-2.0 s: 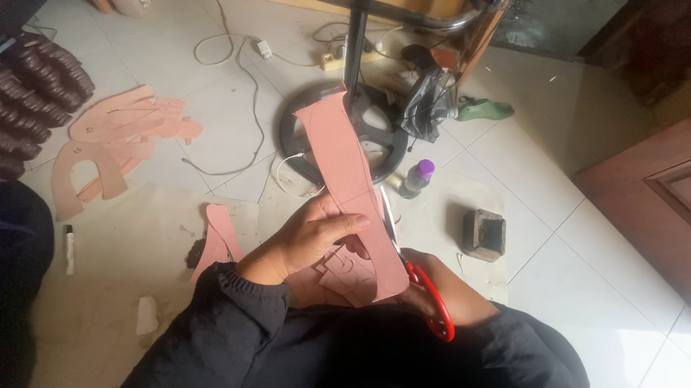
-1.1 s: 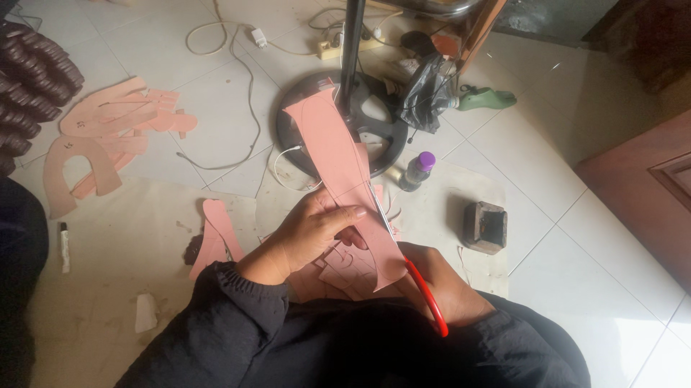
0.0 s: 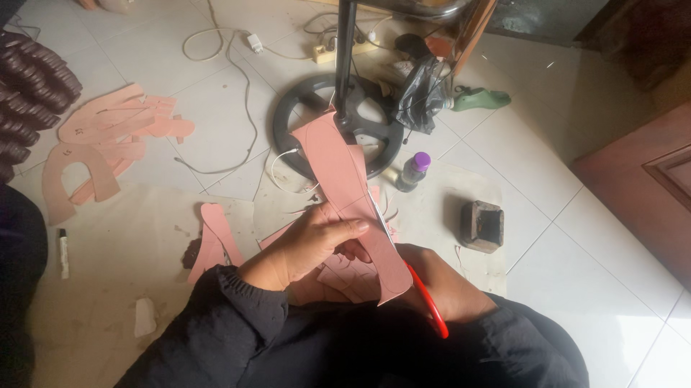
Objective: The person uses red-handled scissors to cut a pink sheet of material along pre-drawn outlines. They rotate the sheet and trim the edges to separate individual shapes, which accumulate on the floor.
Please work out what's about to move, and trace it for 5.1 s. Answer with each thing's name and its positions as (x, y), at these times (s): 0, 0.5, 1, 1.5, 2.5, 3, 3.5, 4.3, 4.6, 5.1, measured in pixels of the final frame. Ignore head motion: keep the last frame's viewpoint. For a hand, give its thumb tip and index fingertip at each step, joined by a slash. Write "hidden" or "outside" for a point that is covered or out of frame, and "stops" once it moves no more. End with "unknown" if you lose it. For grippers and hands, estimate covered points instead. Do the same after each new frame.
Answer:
long pink sheet piece: (350, 205) (345, 201) (348, 202) (352, 206) (358, 218) (357, 219) (361, 225) (360, 223) (369, 231) (365, 228)
left hand: (364, 225)/(373, 222) (362, 221)/(371, 221) (364, 221)/(374, 222) (368, 224)/(379, 223) (356, 216)/(369, 207) (357, 214)/(370, 209) (365, 221)/(374, 218) (360, 217)/(369, 216) (371, 226)/(379, 228) (366, 223)/(372, 221)
right hand: (383, 284)/(373, 263) (383, 283)/(379, 269) (383, 277)/(378, 261) (386, 288)/(381, 263) (385, 297)/(370, 262) (383, 286)/(381, 274) (388, 285)/(393, 280) (388, 286)/(400, 284) (389, 284)/(394, 277) (388, 289)/(402, 283)

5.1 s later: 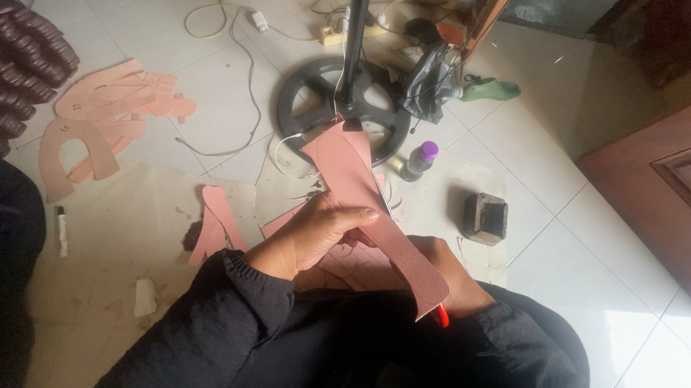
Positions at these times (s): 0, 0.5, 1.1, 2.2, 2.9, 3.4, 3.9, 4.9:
long pink sheet piece: (371, 217) (369, 219) (384, 234) (390, 242) (383, 237) (391, 252) (385, 253) (386, 266)
left hand: (373, 211)/(379, 210) (358, 189)/(369, 191) (370, 204)/(377, 202) (375, 212)/(381, 206) (363, 190)/(371, 186) (378, 203)/(384, 195) (372, 206)/(380, 196) (380, 218)/(387, 203)
right hand: (392, 279)/(406, 272) (392, 280)/(402, 273) (384, 281)/(390, 271) (386, 269)/(383, 253) (384, 272)/(384, 256) (384, 264)/(385, 252) (390, 267)/(387, 262) (387, 267)/(384, 258)

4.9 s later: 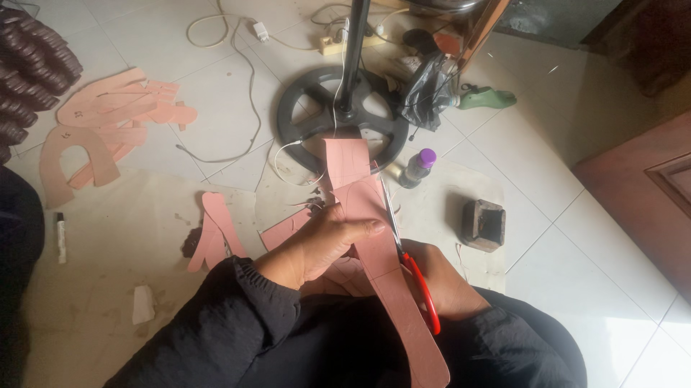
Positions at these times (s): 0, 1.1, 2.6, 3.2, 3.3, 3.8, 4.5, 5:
long pink sheet piece: (385, 272) (367, 282) (370, 280) (370, 282) (370, 281) (365, 281) (361, 281) (366, 291)
left hand: (379, 224)/(386, 209) (379, 219)/(385, 207) (368, 206)/(371, 205) (373, 208)/(374, 214) (373, 209)/(374, 211) (373, 206)/(379, 203) (371, 206)/(375, 207) (387, 218)/(389, 219)
right hand: (386, 273)/(383, 264) (389, 267)/(386, 268) (394, 263)/(395, 280) (397, 274)/(396, 280) (396, 269)/(396, 282) (396, 263)/(402, 278) (395, 259)/(400, 271) (395, 264)/(391, 269)

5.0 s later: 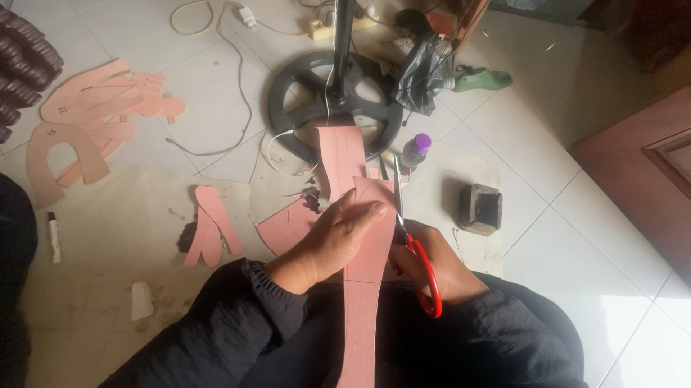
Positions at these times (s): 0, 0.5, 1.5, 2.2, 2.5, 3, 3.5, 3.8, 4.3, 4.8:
red-handled scissors: (407, 235) (411, 234) (412, 235) (419, 238) (428, 216) (405, 220) stops
long pink sheet piece: (363, 280) (363, 281) (348, 285) (332, 286) (319, 243) (297, 196) (302, 205) (301, 202) (301, 207) (305, 216)
left hand: (382, 206)/(384, 207) (382, 207)/(385, 210) (380, 218)/(382, 214) (373, 222)/(374, 201) (362, 184)/(372, 193) (376, 176)/(383, 175) (381, 188)/(384, 183) (380, 187)/(382, 183) (378, 186)/(377, 178) (381, 185)/(383, 186)
right hand: (391, 253)/(387, 257) (399, 251)/(394, 256) (400, 251)/(400, 251) (409, 255)/(417, 260) (417, 232)/(420, 244) (389, 232)/(393, 240) (387, 241)/(390, 237) (385, 241)/(389, 236) (383, 242)/(386, 238) (387, 234)/(385, 240)

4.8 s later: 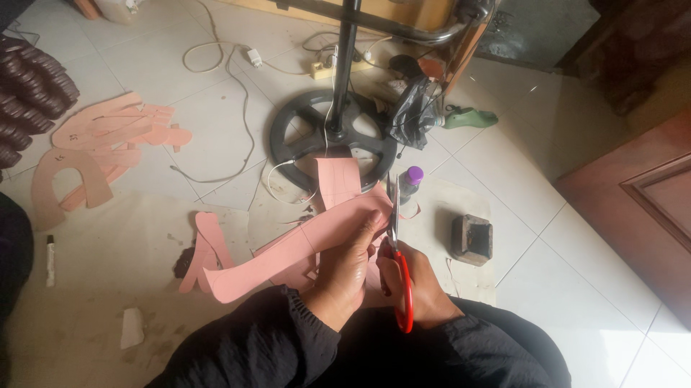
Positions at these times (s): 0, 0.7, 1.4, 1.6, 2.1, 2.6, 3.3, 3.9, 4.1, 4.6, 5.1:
long pink sheet piece: (302, 241) (294, 223) (293, 221) (290, 218) (284, 213) (292, 203) (288, 193) (304, 159) (315, 162) stops
left hand: (376, 214)/(378, 214) (369, 213)/(373, 210) (370, 219)/(374, 215) (368, 221)/(373, 217) (366, 221)/(371, 222) (369, 228)/(374, 223) (359, 226)/(362, 220) (363, 210)/(359, 197) (373, 213)/(375, 201) (368, 217)/(370, 210) (367, 219)/(366, 209)
right hand: (382, 261)/(380, 267) (392, 260)/(397, 275) (391, 268)/(399, 274) (392, 270)/(398, 273) (390, 271)/(400, 277) (394, 281)/(399, 278) (389, 276)/(396, 279) (379, 261)/(383, 268) (377, 261)/(382, 263) (380, 266)/(388, 272) (382, 268)/(387, 276)

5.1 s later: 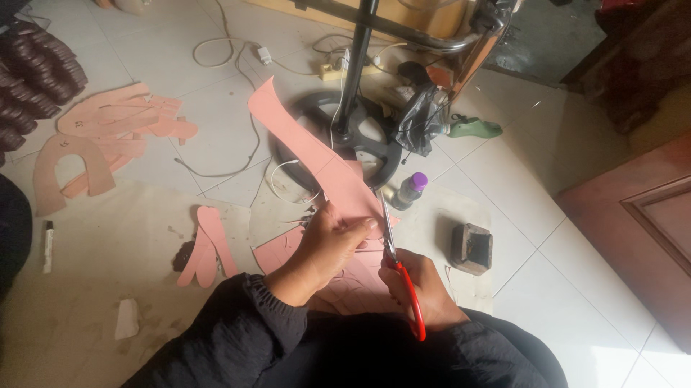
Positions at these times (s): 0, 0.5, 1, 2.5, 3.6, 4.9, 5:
red-handled scissors: (395, 261) (393, 261) (397, 262) (391, 261) (422, 244) (391, 269) (392, 268)
long pink sheet piece: (321, 162) (321, 160) (330, 164) (339, 173) (393, 207) (354, 206) (353, 205)
left hand: (372, 222)/(371, 212) (368, 222)/(362, 214) (378, 230)/(376, 221) (372, 242)/(368, 231) (379, 257)/(377, 246) (356, 212)/(343, 224) (355, 213)/(345, 224)
right hand: (384, 272)/(388, 280) (383, 271)/(387, 285) (384, 273)/(388, 280) (379, 272)/(379, 287) (393, 257)/(385, 266) (377, 294)/(375, 283) (380, 287)/(372, 282)

